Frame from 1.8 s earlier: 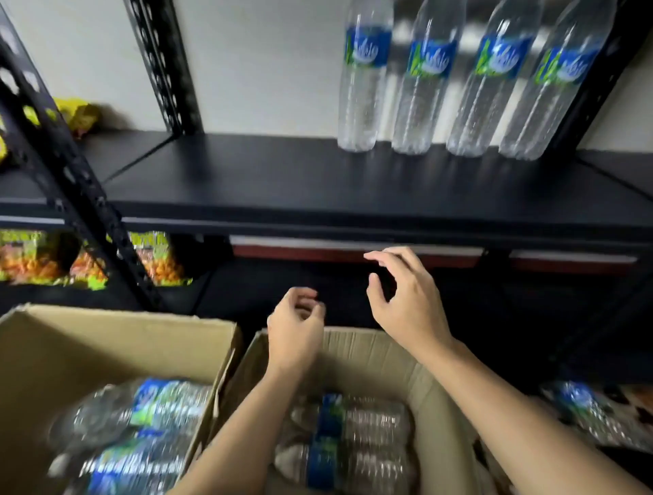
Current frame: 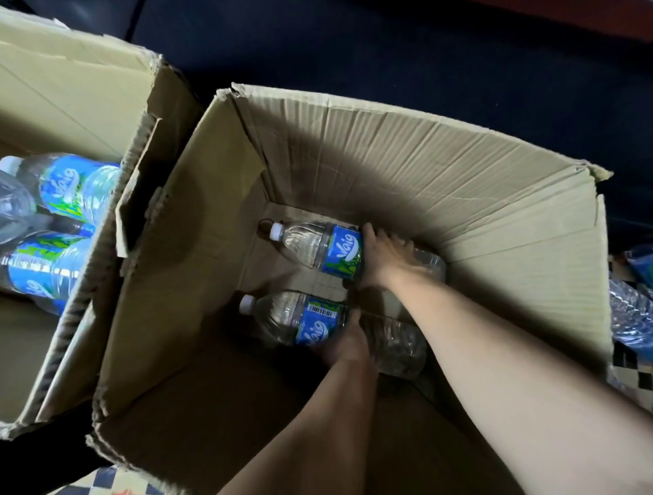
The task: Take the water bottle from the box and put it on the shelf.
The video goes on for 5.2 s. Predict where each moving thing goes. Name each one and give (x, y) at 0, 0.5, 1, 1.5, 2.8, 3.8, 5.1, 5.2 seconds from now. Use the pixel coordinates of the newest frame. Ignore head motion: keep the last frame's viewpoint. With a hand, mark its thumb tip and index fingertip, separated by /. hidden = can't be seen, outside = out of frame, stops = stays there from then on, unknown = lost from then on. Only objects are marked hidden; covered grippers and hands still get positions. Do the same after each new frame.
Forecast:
clear water bottle with blue label: (359, 254) (373, 265) (541, 284) hidden hidden hidden hidden hidden
clear water bottle with blue label: hidden (344, 327) (439, 443) hidden hidden hidden hidden hidden
right hand: (350, 292)/(364, 234) (360, 296)/(384, 255) (453, 291)/(503, 231) unknown

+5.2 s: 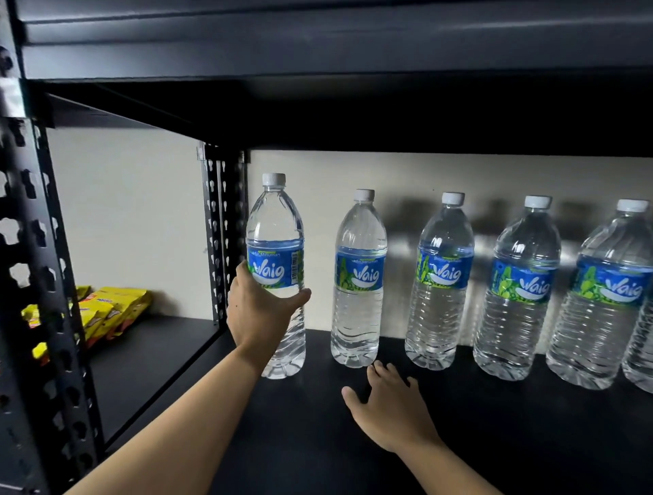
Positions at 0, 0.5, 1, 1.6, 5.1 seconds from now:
left hand: (308, 288)/(261, 272) (303, 340)/(257, 315) (305, 333)/(263, 313) (304, 346)/(264, 324) outside
right hand: (348, 384)/(373, 359) (346, 384)/(370, 358) (349, 382)/(374, 356) (351, 379)/(375, 356) outside

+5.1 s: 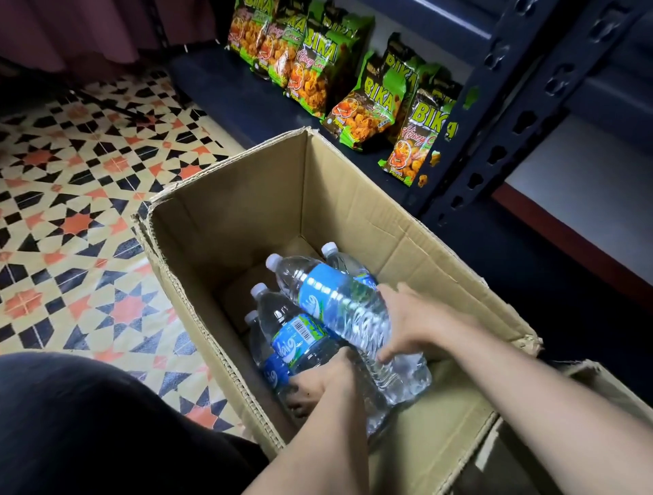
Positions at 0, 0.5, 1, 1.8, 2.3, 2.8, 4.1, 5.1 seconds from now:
clear water bottle with blue label: (347, 311) (348, 311) (328, 303) (399, 299) hidden hidden hidden hidden
clear water bottle with blue label: (314, 355) (314, 356) (313, 356) (327, 331) (472, 167) hidden hidden hidden
right hand: (374, 365)/(379, 290) (382, 343)/(365, 270) (333, 335)/(350, 272) (404, 342)/(420, 272) outside unknown

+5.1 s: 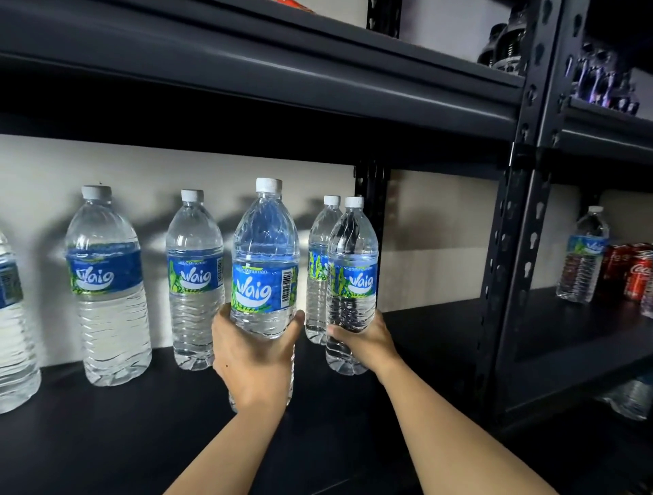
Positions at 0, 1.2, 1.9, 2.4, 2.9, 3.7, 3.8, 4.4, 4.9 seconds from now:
clear water bottle with blue label: (264, 296) (281, 289) (289, 301) (294, 296) (289, 292) (288, 289) (288, 290) (288, 290) (271, 301)
left hand: (301, 309)/(234, 302) (317, 298)/(256, 297) (317, 384)/(280, 333) (324, 369)/(266, 337) (318, 375)/(275, 344) (306, 372)/(264, 342) (306, 372)/(264, 342) (305, 387)/(260, 346) (232, 469)/(238, 447)
right hand: (325, 330)/(356, 312) (351, 379)/(374, 353) (349, 380)/(372, 352) (348, 380)/(371, 351) (348, 378)/(370, 351) (349, 379)/(371, 351) (348, 379)/(371, 352) (353, 371)/(373, 357) (313, 433)/(314, 413)

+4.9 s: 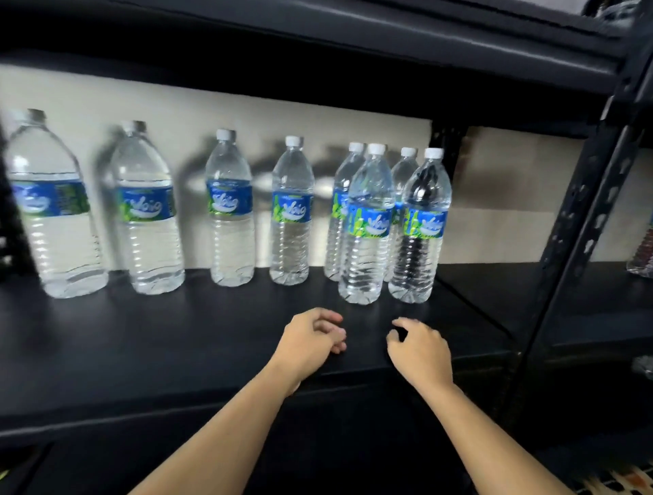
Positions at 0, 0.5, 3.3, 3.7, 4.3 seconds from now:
left hand: (336, 338)/(338, 327) outside outside outside outside
right hand: (387, 333)/(386, 322) outside outside outside outside

